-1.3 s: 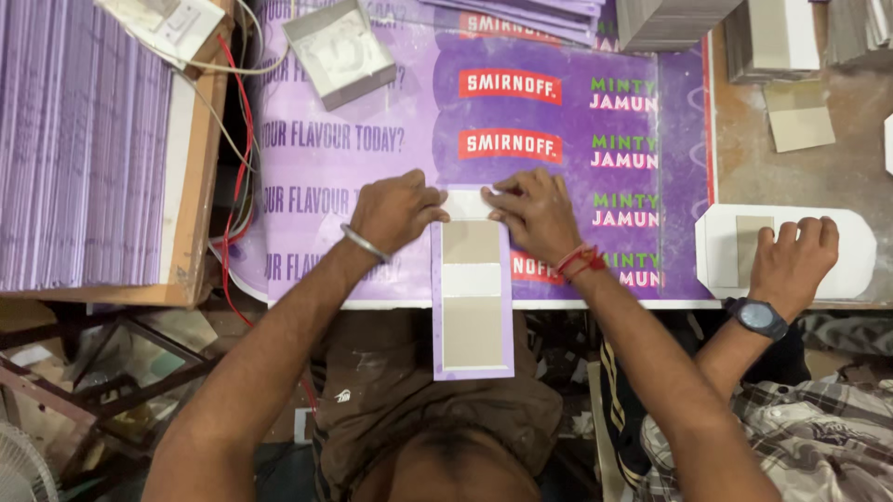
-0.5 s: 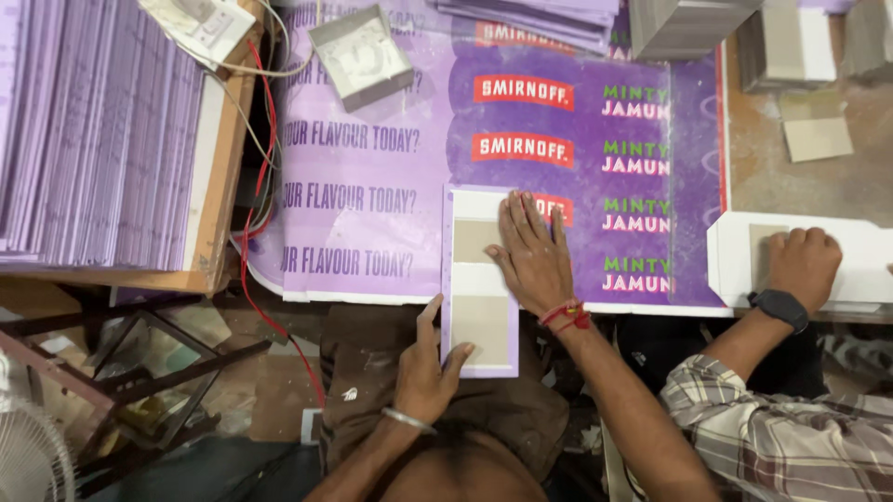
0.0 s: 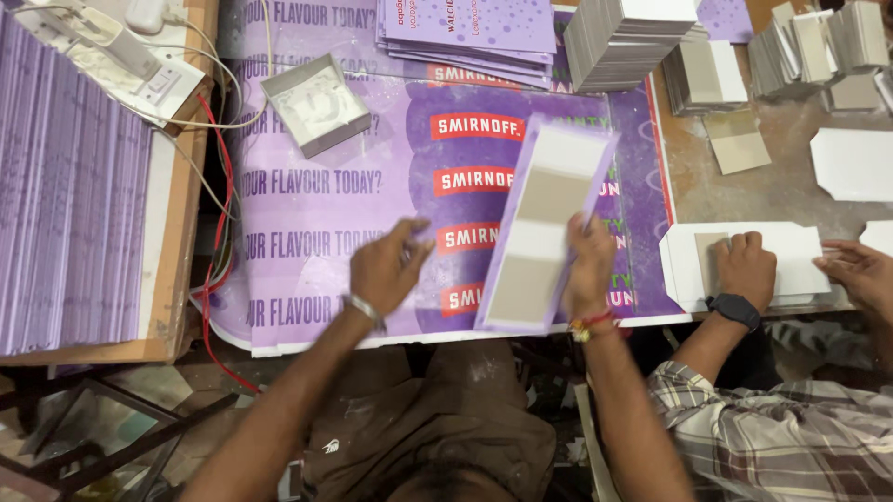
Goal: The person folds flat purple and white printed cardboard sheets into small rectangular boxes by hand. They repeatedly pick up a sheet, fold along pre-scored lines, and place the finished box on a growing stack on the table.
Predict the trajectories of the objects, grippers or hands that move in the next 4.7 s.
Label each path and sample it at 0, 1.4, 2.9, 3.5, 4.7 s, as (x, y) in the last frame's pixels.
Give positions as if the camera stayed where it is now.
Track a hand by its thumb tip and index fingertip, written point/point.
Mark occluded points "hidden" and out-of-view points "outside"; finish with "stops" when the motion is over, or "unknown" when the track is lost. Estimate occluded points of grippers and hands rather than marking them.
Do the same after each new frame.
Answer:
purple and white cardboard sheet with two grey panels: (547, 226) (491, 23) (479, 16) stops
left hand: (433, 242)/(428, 225) (455, 220)/(441, 203) (455, 215)/(440, 204) (449, 217)/(430, 209) (437, 228)/(428, 220)
right hand: (583, 214)/(567, 228) (505, 46)/(512, 66) (500, 269)/(509, 282) (486, 270)/(498, 284) (474, 265)/(488, 276)

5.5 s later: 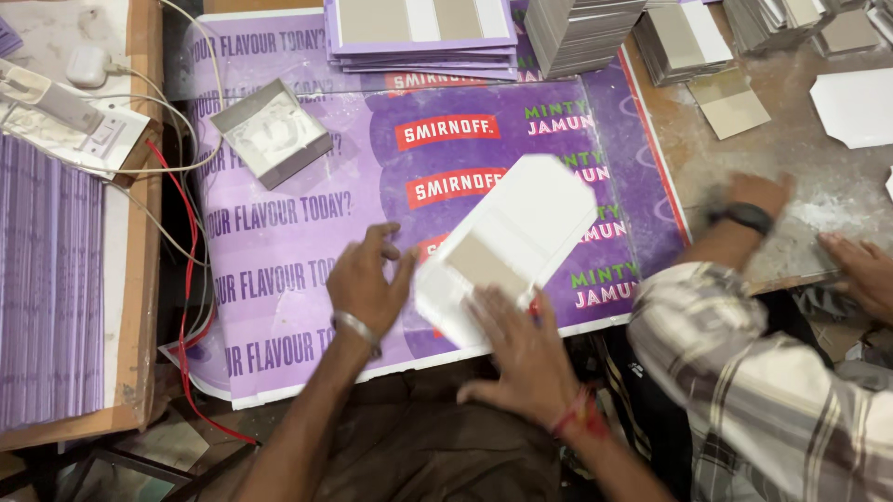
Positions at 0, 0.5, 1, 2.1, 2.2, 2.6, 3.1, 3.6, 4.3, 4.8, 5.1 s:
purple and white cardboard sheet with a narrow grey panel: (505, 251) (486, 315) (454, 302) (442, 330) (446, 332) (447, 324) (447, 330) (446, 333) (453, 330) (444, 288) (420, 307)
left hand: (419, 251)/(395, 227) (423, 322)/(413, 263) (391, 297)/(397, 268) (358, 291)/(361, 284) (355, 309)/(362, 287) (494, 320)/(448, 255) (498, 354)/(428, 282) (439, 360)/(373, 303) (469, 410)/(456, 361) (425, 369)/(406, 341) (376, 323)/(374, 294)
right hand: (461, 395)/(477, 303) (419, 434)/(422, 362) (480, 290)/(480, 254) (480, 294)/(468, 266) (483, 294)/(472, 270) (494, 294)/(478, 279) (497, 301)/(487, 294) (500, 303)/(487, 294) (470, 320)/(456, 277) (478, 337)/(478, 277) (492, 286)/(492, 213)

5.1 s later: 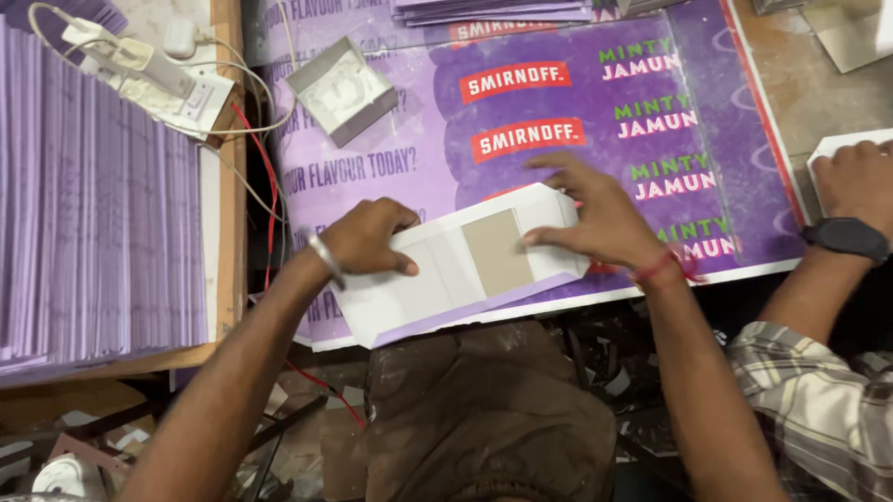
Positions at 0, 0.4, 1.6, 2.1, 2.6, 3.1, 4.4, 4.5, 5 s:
purple and white cardboard sheet with a narrow grey panel: (460, 265) (463, 253) (477, 279) (444, 300) (442, 292) (445, 296) (454, 308) stops
left hand: (414, 273)/(413, 246) (419, 242)/(415, 216) (486, 279)/(456, 234) (423, 233)/(404, 175) (427, 236)/(409, 148) (422, 229)/(433, 149) (429, 248)/(420, 221) (437, 248)/(416, 224) (398, 307)/(382, 291)
right hand: (526, 241)/(531, 167) (503, 244)/(500, 198) (529, 258)/(539, 252) (487, 229)/(498, 212) (484, 226)/(502, 211) (486, 230)/(500, 212) (463, 228)/(472, 216) (466, 228)/(471, 216) (470, 250)/(474, 221)

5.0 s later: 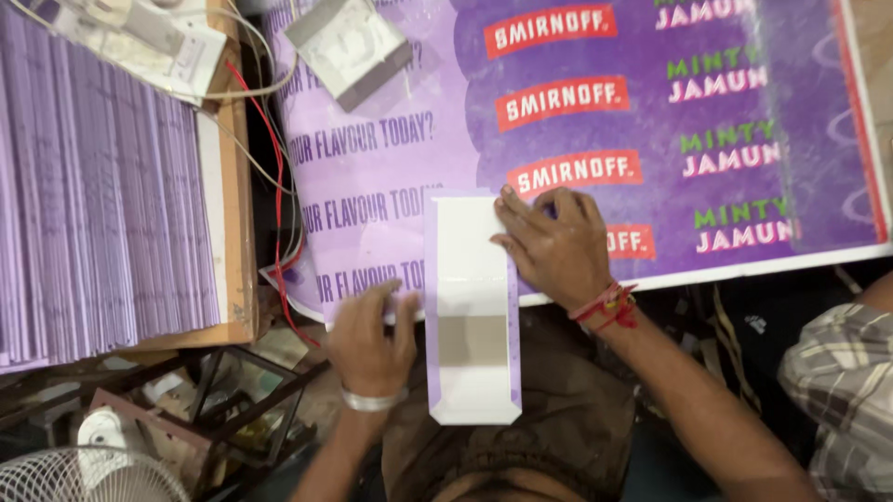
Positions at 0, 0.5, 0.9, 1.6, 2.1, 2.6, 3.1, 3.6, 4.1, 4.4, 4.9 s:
purple and white cardboard sheet with a narrow grey panel: (473, 304) (499, 240) (508, 240) (455, 236) (494, 259) (499, 261) (496, 253) (496, 262) (484, 274) (479, 281) (475, 264)
left hand: (413, 296)/(395, 277) (426, 229)/(454, 177) (517, 289)/(515, 216) (447, 136)/(426, 89) (441, 180)/(425, 133) (438, 199)/(419, 134) (440, 193)/(434, 126) (467, 207)/(415, 151) (461, 214)/(450, 180) (453, 213)/(457, 177) (455, 217)/(439, 189)
right hand: (494, 237)/(499, 205) (575, 227)/(596, 192) (523, 407)/(519, 405) (522, 190)/(526, 160) (510, 210)/(519, 158) (514, 211)/(528, 145) (513, 215)/(530, 146) (513, 214)/(535, 143) (510, 227)/(534, 128) (500, 209)/(499, 170) (488, 231)/(497, 186)

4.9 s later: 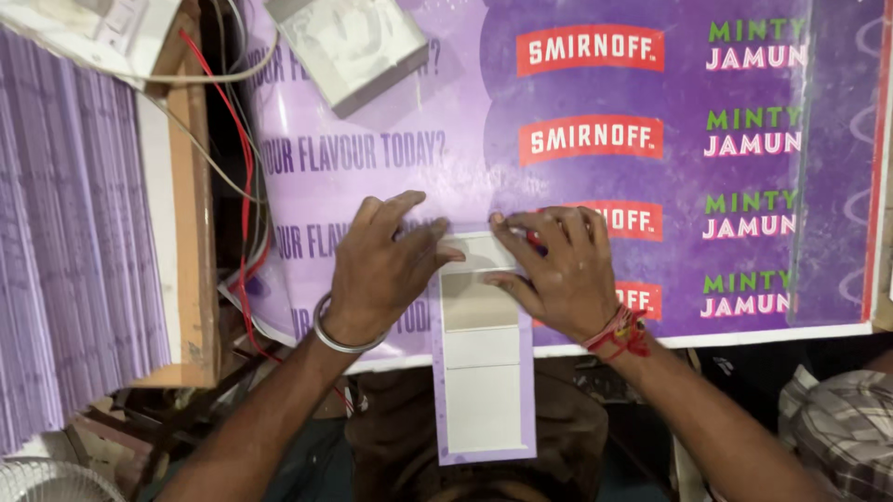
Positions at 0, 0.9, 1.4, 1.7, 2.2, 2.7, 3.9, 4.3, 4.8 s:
purple and white cardboard sheet with a narrow grey panel: (483, 342) (502, 382) (510, 416) (622, 286) outside outside outside stops
purple and white cardboard sheet with a wide grey end panel: outside outside outside outside outside outside (555, 351) (556, 403) (541, 366)
left hand: (453, 264)/(438, 233) (469, 319)/(404, 259) (486, 406)/(422, 341) (456, 276)/(429, 212) (483, 207)/(469, 192) (492, 210)/(475, 204) (468, 226)/(453, 212) (486, 338)/(482, 253) (450, 276)/(451, 241)
right hand: (488, 280)/(501, 231) (503, 302)/(509, 248) (526, 346)/(567, 277) (656, 267)/(641, 281) outside outside (542, 414)/(550, 355) (518, 428)/(519, 383) (567, 300)/(548, 225)

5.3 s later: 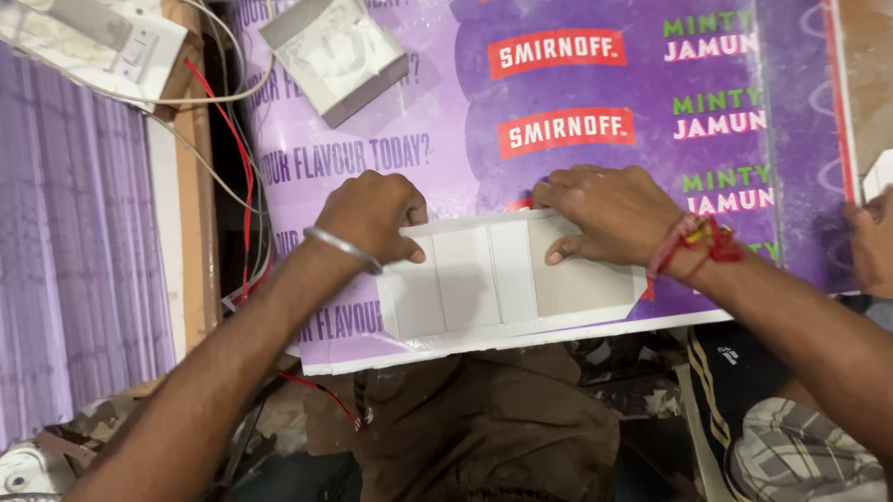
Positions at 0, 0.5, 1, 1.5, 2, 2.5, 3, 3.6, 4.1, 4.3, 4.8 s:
purple and white cardboard sheet with a wide grey end panel: (505, 279) (496, 303) (503, 307) (501, 307) (492, 331) (504, 312) (509, 332) (504, 344) (516, 232) (549, 297) (493, 318)
left hand: (416, 259)/(408, 234) (414, 301)/(418, 258) (483, 357)/(489, 278) (492, 371)/(453, 273) (487, 422)/(444, 314) (541, 373)/(489, 276) (506, 410)/(437, 316) (485, 389)/(448, 304) (463, 403)/(399, 333) (482, 381)/(466, 339) (417, 306)/(423, 252)
right hand: (549, 260)/(538, 205) (545, 275)/(537, 253) (557, 259)/(553, 251) (555, 257)/(554, 248) (548, 283)/(510, 249) (542, 278)/(525, 262) (511, 321)/(514, 254) (518, 336)/(507, 263) (570, 298)/(574, 261) (557, 343)/(562, 298) (517, 289)/(512, 240)

